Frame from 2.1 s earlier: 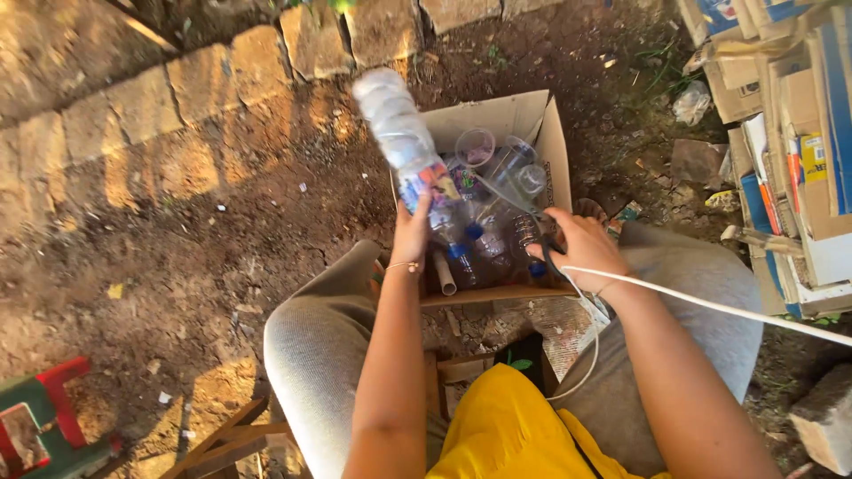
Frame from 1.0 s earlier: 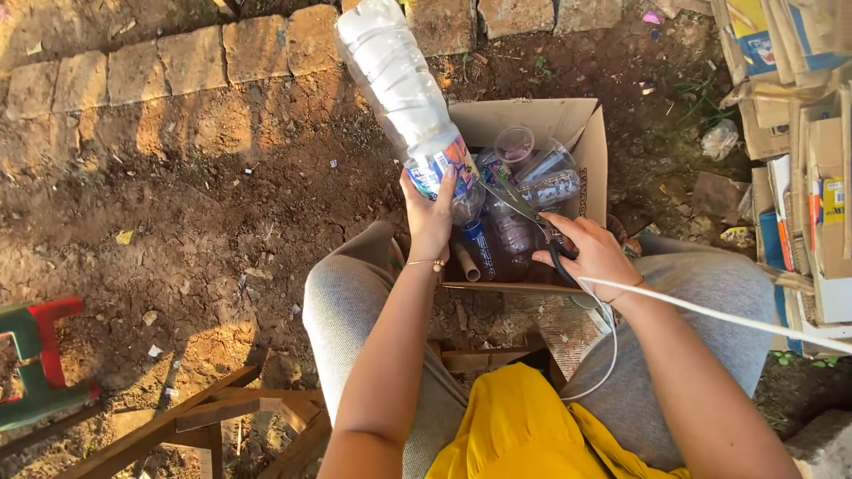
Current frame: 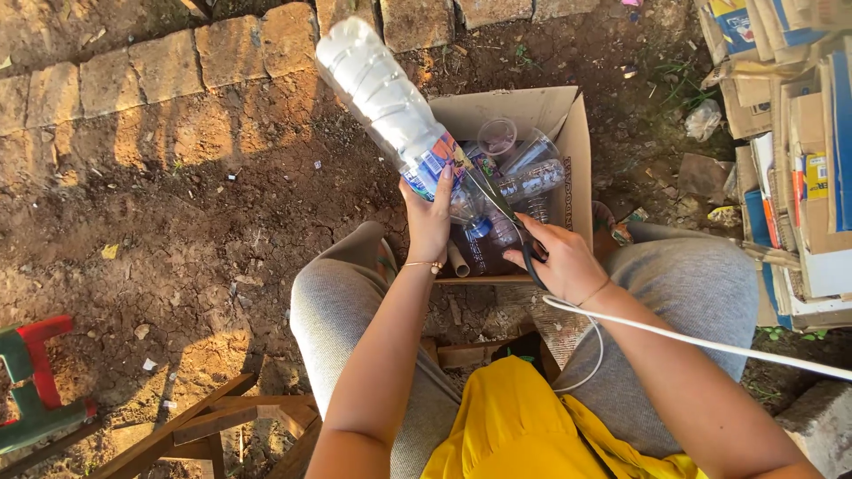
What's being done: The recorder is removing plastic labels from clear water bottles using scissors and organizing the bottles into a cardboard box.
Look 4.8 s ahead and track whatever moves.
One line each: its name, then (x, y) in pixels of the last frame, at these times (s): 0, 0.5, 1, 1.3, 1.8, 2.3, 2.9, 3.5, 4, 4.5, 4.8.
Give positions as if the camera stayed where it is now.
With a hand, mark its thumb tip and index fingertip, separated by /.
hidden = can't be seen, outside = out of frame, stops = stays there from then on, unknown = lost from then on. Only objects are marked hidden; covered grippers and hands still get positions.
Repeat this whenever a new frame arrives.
black-handled scissors: (514, 220) (512, 221) (517, 223) (535, 220) (527, 236) (526, 230) (517, 221) (516, 233) (512, 237) (516, 230) (549, 223)
clear bottle with blue cap: (402, 122) (423, 132) (426, 141) (417, 124) (419, 120) (427, 119) (450, 123) (458, 134) (458, 132) (463, 131) (455, 132)
colorful plastic label with orange print: (435, 165) (448, 169) (443, 169) (442, 158) (440, 162) (445, 154) (471, 162) (472, 166) (469, 166) (464, 178) (462, 163)
left hand: (449, 172)/(422, 161) (466, 175)/(439, 168) (459, 176)/(433, 174) (436, 166)/(442, 156) (443, 173)/(429, 153) (439, 168)/(438, 150) (463, 179)/(470, 167) (465, 184)/(457, 155) (461, 181)/(448, 156) (479, 197)/(441, 145) (454, 175)/(436, 141)
right hand: (507, 257)/(516, 213) (508, 258)/(521, 221) (515, 249)/(523, 217) (532, 240)/(509, 237) (557, 231)/(516, 269) (563, 223)/(522, 264) (549, 219)/(502, 248) (530, 253)/(507, 266) (524, 255)/(492, 261) (519, 258)/(504, 262) (518, 249)/(523, 228)

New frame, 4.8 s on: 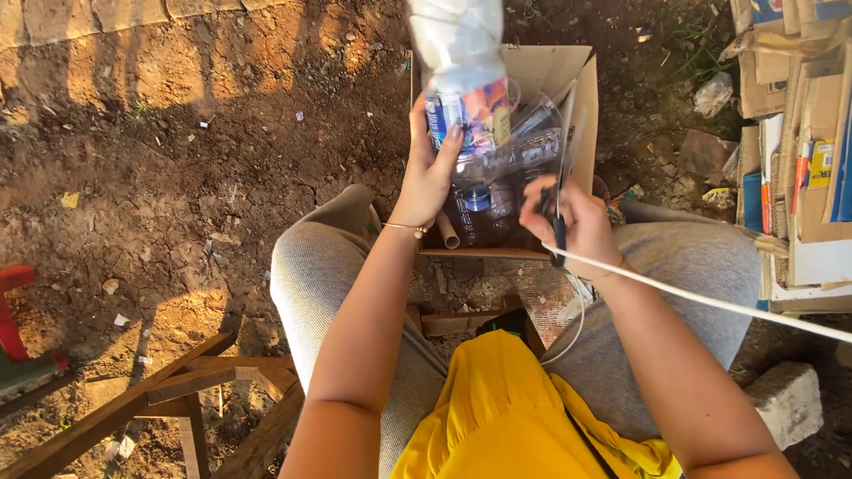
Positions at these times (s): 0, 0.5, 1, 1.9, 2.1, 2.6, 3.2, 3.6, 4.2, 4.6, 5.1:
black-handled scissors: (559, 193) (583, 157) (580, 164) (642, 160) (613, 147) (605, 149) (667, 145) (676, 141) (685, 140) outside outside
clear bottle with blue cap: (466, 82) (546, 93) (549, 102) (629, 92) (587, 103) (520, 126) (471, 86) (510, 120) (545, 150) (533, 171) (533, 171)
colorful plastic label with orange print: (470, 120) (527, 166) (533, 170) (525, 123) (519, 137) (571, 173) (611, 146) (607, 153) (609, 146) outside outside
left hand: (462, 132)/(442, 92) (503, 162)/(488, 121) (501, 156)/(493, 116) (404, 118)/(423, 113) (466, 138)/(460, 112) (518, 180)/(511, 139) (477, 139)/(474, 115) (522, 180)/(479, 138) (522, 195)/(498, 151) (501, 178)/(486, 138) (501, 178)/(487, 141)
right hand: (524, 219)/(530, 196) (522, 185)/(560, 160) (515, 187)/(566, 150) (620, 163)/(586, 128) (562, 185)/(585, 125) (561, 170)/(577, 147) (624, 148)/(647, 141) (629, 150)/(649, 141) (640, 147)/(661, 137) outside outside

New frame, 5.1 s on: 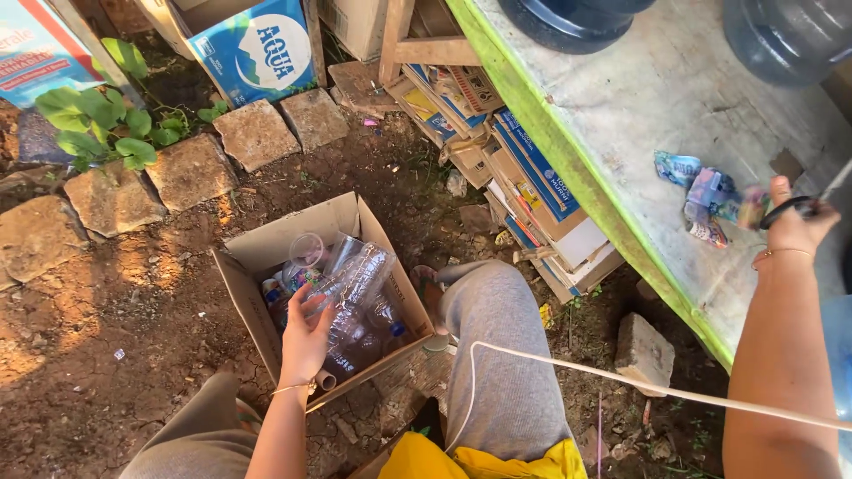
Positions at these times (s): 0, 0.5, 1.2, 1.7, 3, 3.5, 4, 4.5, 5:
black-handled scissors: (815, 204) (583, 217) (428, 209) (443, 214) (385, 234) (358, 311) (346, 284) (350, 281) (354, 272)
clear bottle with blue cap: hidden hidden hidden hidden (276, 316) (283, 299) (278, 260) (281, 264) (270, 257)
colorful plastic label with green print: hidden hidden hidden hidden (261, 311) (249, 268) (251, 240) (257, 244) (250, 240)
left hand: (330, 307)/(307, 286) (320, 315)/(298, 302) (307, 318)/(292, 313) (355, 300)/(320, 318) (288, 311)/(240, 315) (259, 287)/(253, 277) (261, 257)/(248, 248) (279, 261)/(252, 249) (255, 255)/(245, 245)
right hand: (781, 189)/(814, 190) (528, 209)/(541, 191) (412, 225)/(416, 215) (431, 229)/(430, 220) (372, 253)/(372, 243) (367, 321)/(362, 338) (371, 274)/(354, 318) (376, 267)/(357, 306) (381, 261)/(362, 302)

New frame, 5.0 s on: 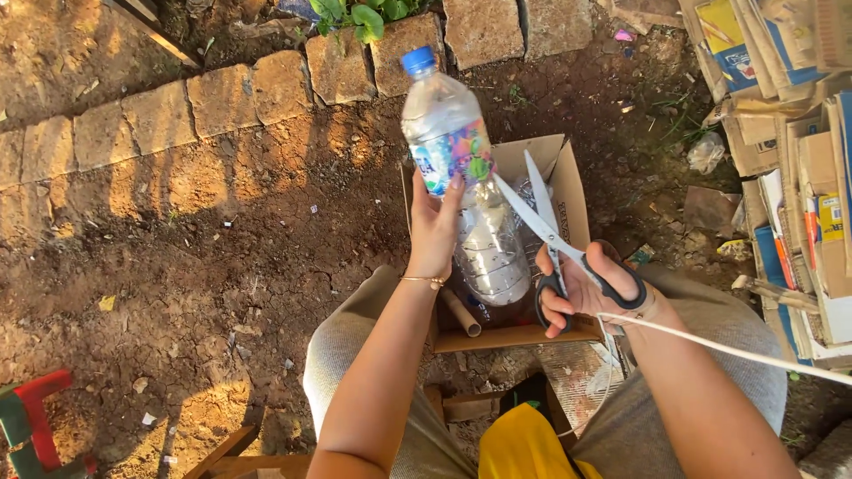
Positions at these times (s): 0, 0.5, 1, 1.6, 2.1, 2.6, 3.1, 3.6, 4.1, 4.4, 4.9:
black-handled scissors: (556, 243) (556, 251) (554, 247) (574, 220) (563, 247) (553, 251) (544, 246) (541, 254) (542, 256) (537, 242) (539, 240)
clear bottle with blue cap: (466, 184) (456, 172) (448, 167) (499, 197) (469, 193) (474, 192) (467, 190) (483, 194) (496, 219) (489, 210) (488, 212)
colorful plastic label with green print: (453, 157) (448, 159) (442, 156) (496, 173) (453, 151) (459, 154) (456, 156) (477, 160) (496, 174) (488, 168) (486, 171)
left hand: (454, 179)/(444, 159) (459, 181)/(430, 149) (457, 178)/(419, 146) (489, 197)/(467, 163) (457, 180)/(436, 151) (474, 193)/(445, 154) (474, 188)/(425, 155) (497, 194)/(442, 154) (508, 209)/(461, 167) (502, 205)/(458, 161) (497, 207)/(456, 161)
right hand: (599, 249)/(548, 278) (604, 245)/(559, 283) (600, 242)/(554, 279) (605, 234)/(551, 252) (599, 254)/(557, 279) (594, 250)/(550, 282) (576, 256)/(535, 275) (527, 278)/(531, 266) (529, 270)/(538, 243) (522, 266)/(531, 249) (534, 268)/(532, 264)

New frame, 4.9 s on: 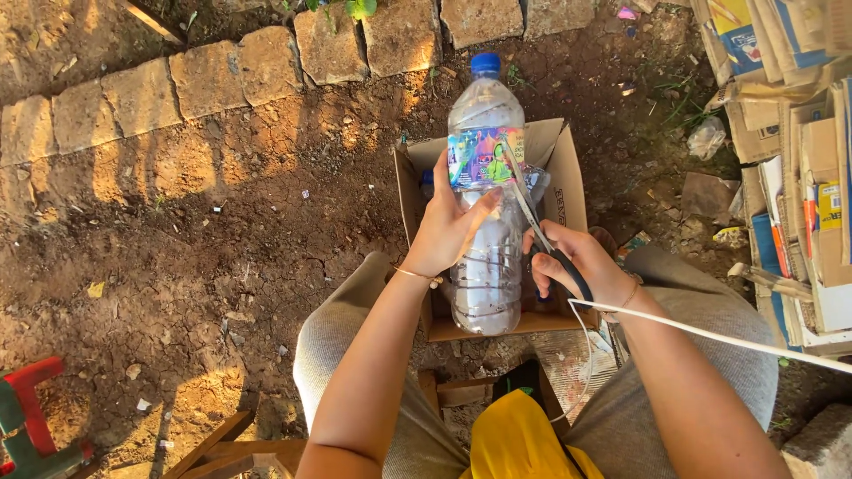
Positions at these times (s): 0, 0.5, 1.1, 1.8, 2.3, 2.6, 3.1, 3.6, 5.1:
black-handled scissors: (538, 230) (539, 231) (593, 192) (584, 187) (578, 187) (596, 181) (650, 199) (585, 188) (705, 162)
clear bottle with blue cap: (486, 200) (496, 212) (491, 202) (535, 195) (534, 199) (547, 209) (608, 198) (525, 219) (439, 223)
colorful plastic label with green print: (486, 157) (499, 168) (489, 169) (538, 179) (538, 187) (521, 172) (513, 146) (544, 196) (630, 163)
left hand: (496, 195)/(455, 146) (509, 205)/(469, 160) (507, 211)/(454, 154) (526, 210)/(486, 159) (499, 191)/(499, 186) (482, 185)/(489, 185) (399, 170)/(413, 170) (508, 206)/(504, 169) (464, 214)/(445, 168)
right hand: (532, 258)/(530, 254) (523, 257)/(531, 253) (560, 218)/(568, 207) (534, 217)/(564, 184) (529, 221)/(566, 176) (563, 212)/(567, 175) (647, 198)/(578, 166) (561, 218)/(558, 186) (650, 164)/(672, 158)

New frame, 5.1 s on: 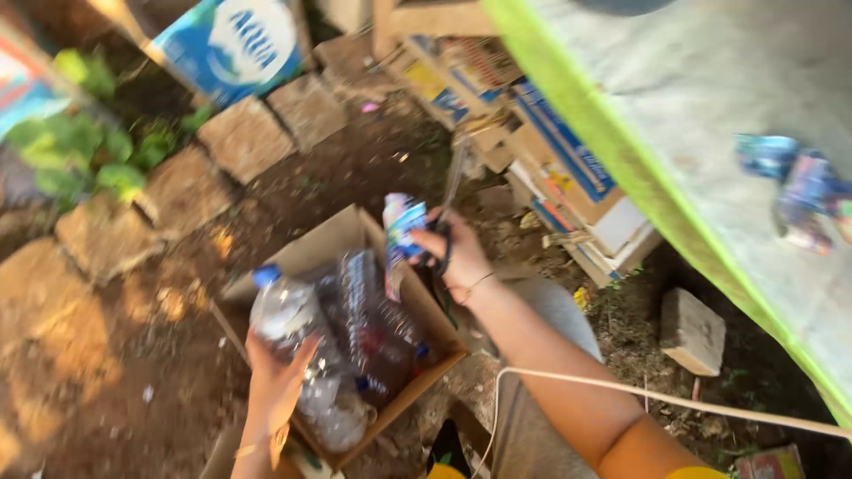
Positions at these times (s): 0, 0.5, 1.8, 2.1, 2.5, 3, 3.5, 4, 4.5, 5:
black-handled scissors: (446, 213) (539, 213) hidden hidden (372, 282) (367, 255) (376, 246) (365, 253) (356, 263) (346, 330)
clear bottle with blue cap: (306, 357) (382, 320) stops
colorful plastic label with green print: (403, 237) (463, 220) hidden hidden hidden hidden hidden hidden hidden hidden
clear bottle with blue cap and label: hidden hidden hidden hidden hidden hidden (339, 334) (343, 336) (310, 360) (260, 334)
left hand: (313, 341)/(276, 312) (322, 324)/(266, 298) (313, 337)/(259, 308) (314, 322)/(262, 295) (292, 337)/(248, 307) (342, 344)/(328, 348) (350, 329)/(324, 358) (363, 335)/(327, 349) (323, 351)/(254, 351) (207, 331)/(187, 317)
right hand: (414, 232)/(428, 220) (514, 217)/(528, 202) unknown

